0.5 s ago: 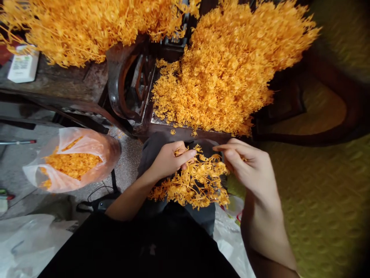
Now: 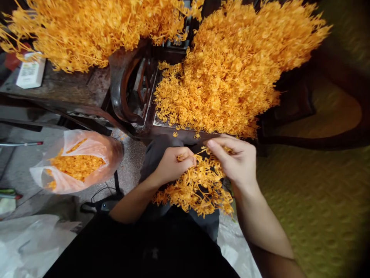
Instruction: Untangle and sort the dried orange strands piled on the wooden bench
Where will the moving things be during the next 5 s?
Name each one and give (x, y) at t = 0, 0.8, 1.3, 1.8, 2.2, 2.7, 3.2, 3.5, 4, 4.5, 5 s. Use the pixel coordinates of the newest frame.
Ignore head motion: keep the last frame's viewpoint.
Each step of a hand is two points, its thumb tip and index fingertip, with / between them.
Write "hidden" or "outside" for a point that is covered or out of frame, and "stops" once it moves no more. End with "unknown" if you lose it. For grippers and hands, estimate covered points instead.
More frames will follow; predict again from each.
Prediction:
tangled bunch of orange strands: (198, 185) (198, 180) (216, 168) (194, 187) (189, 197) (193, 192) (194, 193) (193, 194) (192, 195) (188, 202) (191, 199)
left hand: (192, 160)/(192, 165) (183, 155)/(178, 166) (182, 152)/(172, 163) (178, 183)/(169, 189) (179, 151)/(176, 145) (202, 160)/(196, 161) (202, 151)/(193, 150) (193, 146)/(179, 151) (191, 150)/(178, 156) (192, 153)/(182, 160) (196, 150)/(186, 151)
right hand: (211, 141)/(210, 144) (220, 141)/(223, 153) (327, 129)/(303, 142) (266, 132)/(260, 133) (234, 132)/(228, 135) (218, 137)/(214, 129) (204, 137)/(201, 141) (234, 125)/(232, 129) (226, 131)/(223, 128) (249, 100)/(245, 111) (195, 57)/(212, 8)

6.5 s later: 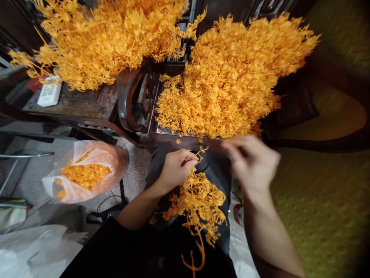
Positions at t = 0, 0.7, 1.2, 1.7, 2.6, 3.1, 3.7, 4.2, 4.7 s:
tangled bunch of orange strands: (198, 201) (193, 192) (191, 191) (192, 193) (194, 191) (194, 192) (199, 198) (196, 195) (193, 196)
left hand: (198, 160)/(198, 162) (195, 162)/(197, 146) (196, 161)/(202, 149) (203, 165)/(204, 149) (198, 165)/(198, 153) (198, 167)/(193, 158) (215, 181)/(203, 164) (211, 177)/(189, 165) (207, 177)/(187, 161)
right hand: (230, 143)/(227, 142) (209, 124)/(207, 128) (194, 161)/(200, 158) (193, 169)/(195, 159) (245, 108)/(249, 99) (209, 192)/(200, 175) (211, 164)/(206, 154) (205, 169)/(201, 157) (264, 143)/(269, 147)

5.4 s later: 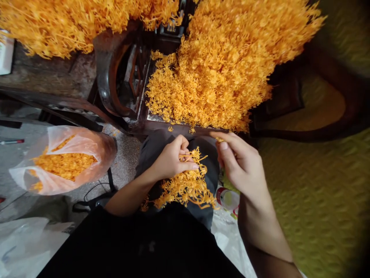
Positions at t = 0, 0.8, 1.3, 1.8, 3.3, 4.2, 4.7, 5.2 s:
tangled bunch of orange strands: (185, 185) (186, 184) (182, 179) (181, 173) (205, 174) (187, 176) (184, 182) (180, 183)
left hand: (199, 167)/(184, 150) (198, 168)/(185, 151) (195, 159)/(177, 145) (192, 155)/(171, 144) (132, 168)/(134, 134) (227, 136)/(221, 138) (220, 142)/(210, 150) (210, 136)/(198, 145)
right hand: (219, 144)/(210, 140) (194, 156)/(192, 154) (226, 149)/(227, 147) (250, 143)/(246, 153) (343, 143)/(316, 145) (237, 124)/(226, 119) (242, 111)/(234, 121) unknown

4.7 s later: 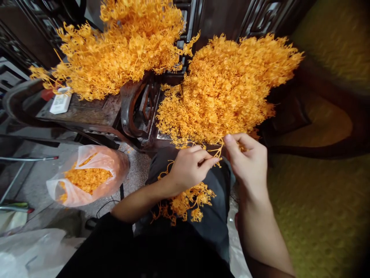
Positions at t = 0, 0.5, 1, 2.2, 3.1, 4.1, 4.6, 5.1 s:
tangled bunch of orange strands: (188, 197) (184, 197) (183, 192) (183, 197) (179, 198) (176, 197) stops
left hand: (218, 159)/(211, 166) (208, 153)/(199, 162) (183, 140)/(182, 151) (198, 172)/(177, 170) (193, 163)/(171, 160) (178, 158)/(164, 155) (175, 159)/(160, 156) (175, 159)/(156, 158)

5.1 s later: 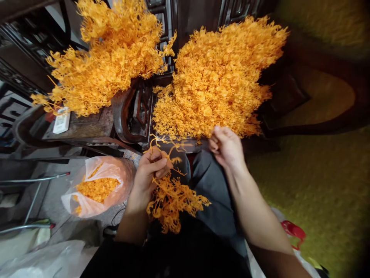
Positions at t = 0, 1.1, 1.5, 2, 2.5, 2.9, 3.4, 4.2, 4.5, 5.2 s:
tangled bunch of orange strands: (173, 198) (166, 193) (169, 201) (169, 196) (194, 183) (190, 197) (176, 222) stops
small branching orange sprig: hidden hidden hidden hidden hidden (253, 135) (219, 164) (183, 155) (175, 151) (172, 154)
left hand: (169, 159)/(153, 161) (150, 156)/(137, 164) (157, 157)/(145, 163) (162, 150)/(154, 150) (201, 167)/(191, 129) (177, 183)/(191, 160) (188, 184)/(193, 169) (163, 161)/(163, 164) (135, 156)/(141, 138) (171, 153)/(171, 151)
right hand: (211, 128)/(215, 138) (220, 129)/(216, 132) (177, 108)/(179, 106) (186, 90)/(180, 99) (206, 134)/(201, 137) (298, 98)/(287, 108) (204, 135)/(205, 140) (191, 136)/(193, 132) (184, 136)/(184, 131) (177, 138)/(176, 134)

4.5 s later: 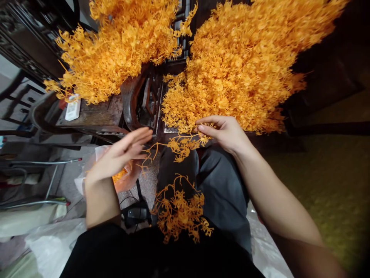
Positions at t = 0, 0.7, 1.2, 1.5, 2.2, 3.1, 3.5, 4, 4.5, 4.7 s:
small branching orange sprig: (185, 144) (182, 146) (181, 157) (181, 160) (176, 168) (181, 153) (175, 152) (177, 154) (181, 153) (181, 145)
left hand: (144, 146)/(150, 128) (181, 146)/(180, 144) (178, 153)/(178, 158) (177, 156)/(175, 161) (179, 157)/(176, 163) (172, 148)/(173, 145) (165, 146)/(167, 148) (170, 147)/(173, 146) (172, 147)/(172, 144) (175, 149)/(176, 146)
right hand: (196, 128)/(196, 123) (189, 130)/(187, 126) (186, 133)/(184, 138) (200, 116)/(196, 121) (170, 157)/(170, 155) (199, 130)/(194, 134) (232, 106)/(229, 115) (176, 139)/(185, 146) (189, 145)/(180, 145) (174, 156)/(180, 158)

